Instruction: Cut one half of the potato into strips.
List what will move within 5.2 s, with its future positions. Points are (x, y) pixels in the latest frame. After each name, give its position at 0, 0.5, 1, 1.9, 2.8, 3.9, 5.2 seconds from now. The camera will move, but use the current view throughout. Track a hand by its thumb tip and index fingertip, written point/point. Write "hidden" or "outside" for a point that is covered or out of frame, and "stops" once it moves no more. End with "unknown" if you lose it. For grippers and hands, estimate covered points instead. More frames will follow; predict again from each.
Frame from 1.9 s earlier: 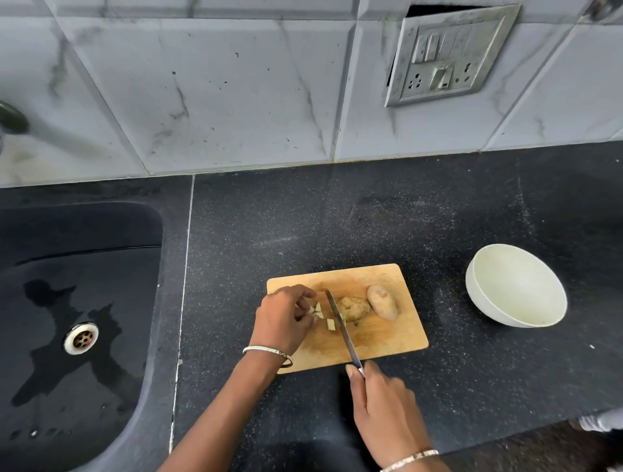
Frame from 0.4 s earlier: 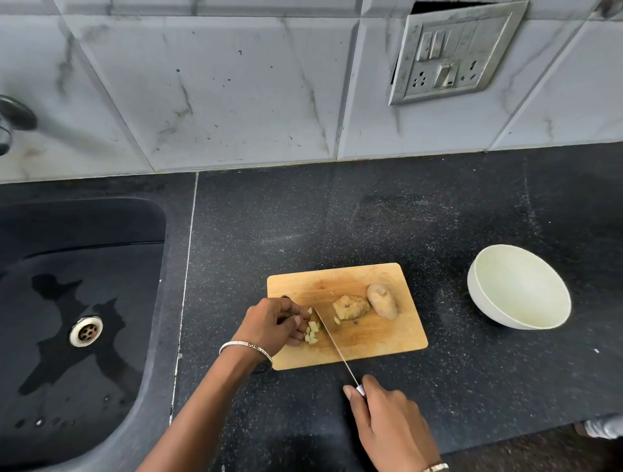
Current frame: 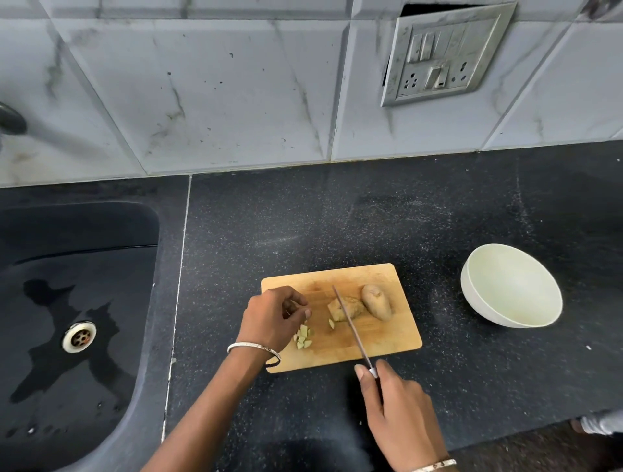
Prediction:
kitchen knife: (359, 343) (380, 344) (378, 342) (364, 351) (356, 352) (344, 345) (355, 348)
left hand: (308, 311)/(305, 307) (341, 320)/(332, 304) (341, 318)/(331, 302) (340, 317)/(329, 303) (322, 320)/(316, 298) (324, 314)/(318, 301) (319, 315)/(308, 305)
right hand: (362, 367)/(374, 384) (382, 367)/(389, 381) (377, 365)/(388, 390) (370, 373)/(382, 390) (358, 368)/(372, 392) (345, 358)/(351, 356) (358, 364)/(368, 380)

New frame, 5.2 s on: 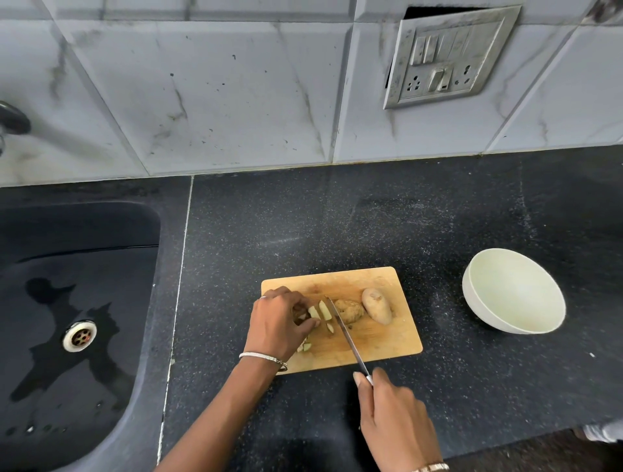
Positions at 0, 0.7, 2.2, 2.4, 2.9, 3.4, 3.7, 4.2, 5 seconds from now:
kitchen knife: (355, 352) (340, 368) (366, 348) (367, 347) (366, 348) (357, 349) (351, 351) (348, 346) (363, 366)
pile of small potato pieces: (305, 345) (307, 338) hidden (317, 340) stops
left hand: (319, 318)/(308, 308) (307, 329)/(304, 319) (349, 321)/(336, 307) (348, 321)/(336, 305) (343, 323)/(333, 302) (335, 325)/(326, 302) (334, 328)/(328, 314) (333, 328)/(326, 318) (335, 330)/(323, 318)
right hand: (358, 368)/(368, 385) (341, 385)/(354, 403) (371, 370)/(377, 384) (370, 364)/(377, 378) (375, 370)/(379, 387) (360, 365)/(370, 384) (352, 367)/(360, 378) (351, 358)/(356, 362) (367, 385)/(376, 396)

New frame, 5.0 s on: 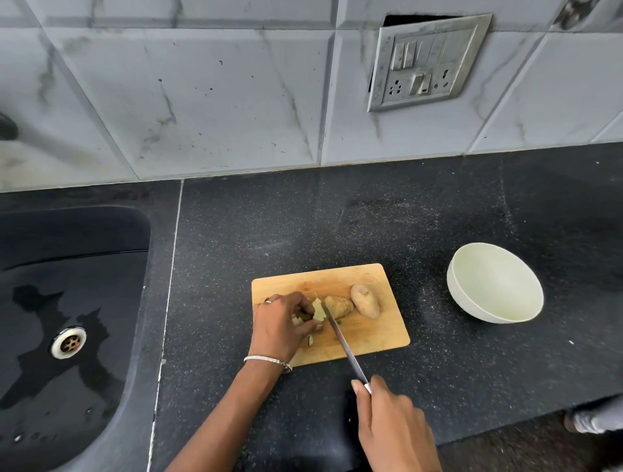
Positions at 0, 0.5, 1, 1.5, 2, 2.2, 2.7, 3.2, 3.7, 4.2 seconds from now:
kitchen knife: (351, 358) (335, 345) (327, 337) (345, 362) (341, 341) (331, 344) (324, 340) (324, 348) (336, 345) (366, 362)
pile of small potato pieces: (307, 337) (307, 337) (307, 337) (307, 337) (307, 337) (299, 325) (295, 327) (295, 329) (303, 332) (303, 332)
left hand: (324, 325)/(312, 314) (315, 317)/(309, 300) (314, 316)/(310, 304) (312, 312)/(306, 299) (298, 306)/(299, 303) (290, 300)/(298, 300) (277, 307)/(289, 302) (277, 315)/(284, 310) (308, 326)/(326, 312) (297, 318)/(314, 302)
right hand: (355, 376)/(364, 387) (336, 358)/(345, 365) (326, 348)/(334, 354) (346, 374)/(358, 383) (341, 354)/(350, 358) (332, 357)/(338, 363) (325, 353)/(332, 360) (327, 361)/(333, 362) (334, 354)/(348, 363) (375, 383)/(399, 387)

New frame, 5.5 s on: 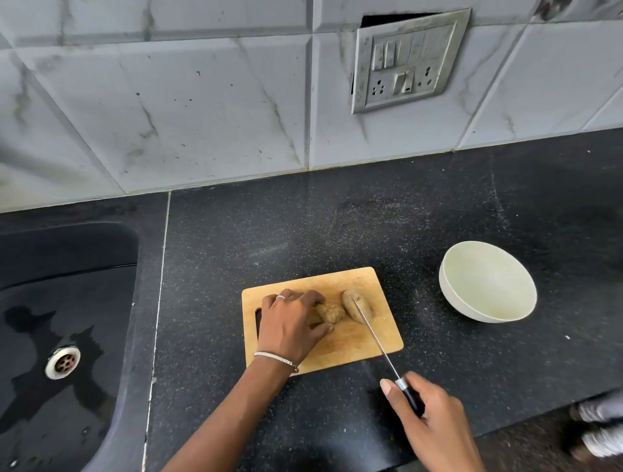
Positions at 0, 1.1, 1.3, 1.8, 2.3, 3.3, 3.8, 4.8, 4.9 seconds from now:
kitchen knife: (385, 353) (354, 352) (347, 353) (354, 348) (349, 349) (345, 350) (345, 349) (338, 349) (337, 349)
left hand: (335, 321)/(323, 296) (324, 325)/(312, 307) (322, 326)/(311, 307) (327, 320)/(319, 300) (326, 321)/(318, 301) (319, 326)/(310, 309) (313, 326)/(299, 308) (320, 324)/(310, 308) (319, 323)/(310, 307)
right hand: (384, 382)/(408, 402) (356, 373)/(379, 400) (350, 374)/(373, 401) (354, 368)/(374, 397) (350, 366)/(369, 394) (348, 367)/(366, 391) (347, 368)/(366, 394) (344, 365)/(354, 385) (344, 364)/(352, 383)

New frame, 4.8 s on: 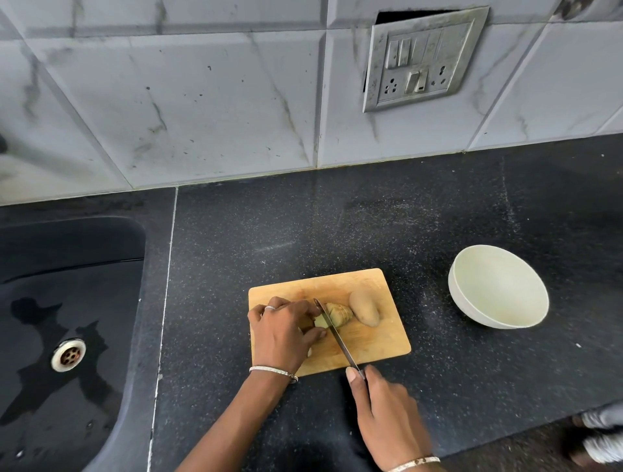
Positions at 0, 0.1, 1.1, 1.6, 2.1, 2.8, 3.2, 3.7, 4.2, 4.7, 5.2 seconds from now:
kitchen knife: (346, 351) (345, 351) (340, 349) (342, 352) (335, 348) (342, 359) (348, 346) (331, 357) (339, 346) (375, 347) (364, 349)
pile of small potato pieces: (308, 349) (308, 349) (308, 349) (308, 349) (308, 349) (308, 349) (308, 349) (292, 345) (304, 345) stops
left hand: (327, 325)/(317, 308) (327, 324)/(317, 308) (325, 325)/(315, 313) (319, 327)/(309, 304) (320, 322)/(313, 311) (320, 321)/(310, 308) (309, 318)/(304, 305) (287, 315)/(290, 300) (291, 310)/(294, 299) (350, 317)/(337, 298) (346, 320)/(333, 304)
right hand: (352, 368)/(361, 388) (352, 367)/(360, 386) (341, 364)/(351, 371) (346, 368)/(354, 385) (337, 363)/(342, 373) (344, 372)/(355, 379) (351, 361)/(360, 361) (331, 375)/(339, 391) (341, 366)/(349, 384) (378, 368)/(388, 389) (369, 369)/(382, 395)

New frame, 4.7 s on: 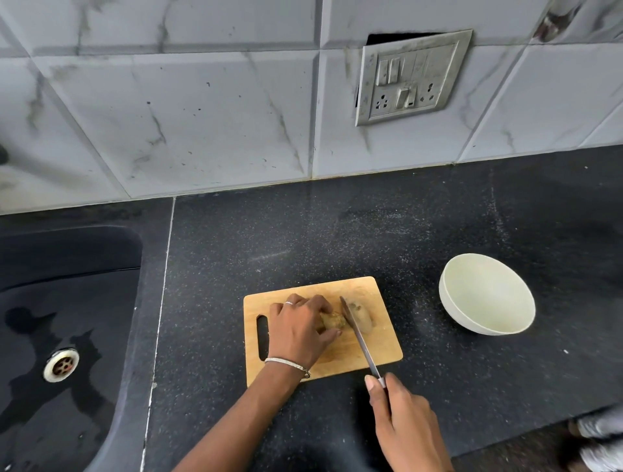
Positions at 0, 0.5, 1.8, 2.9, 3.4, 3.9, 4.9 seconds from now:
kitchen knife: (367, 353) (356, 356) (339, 360) (332, 351) (328, 345) (341, 370) (323, 346)
left hand: (343, 324)/(330, 305) (339, 327)/(326, 312) (321, 326)/(315, 309) (321, 324)/(312, 309) (321, 323)/(314, 310) (321, 324)/(312, 309) (312, 324)/(309, 320)
right hand: (370, 374)/(380, 396) (361, 375)/(374, 401) (341, 378)/(348, 396) (333, 368)/(341, 369) (327, 361)/(332, 367) (343, 384)/(350, 397) (324, 358)/(330, 365)

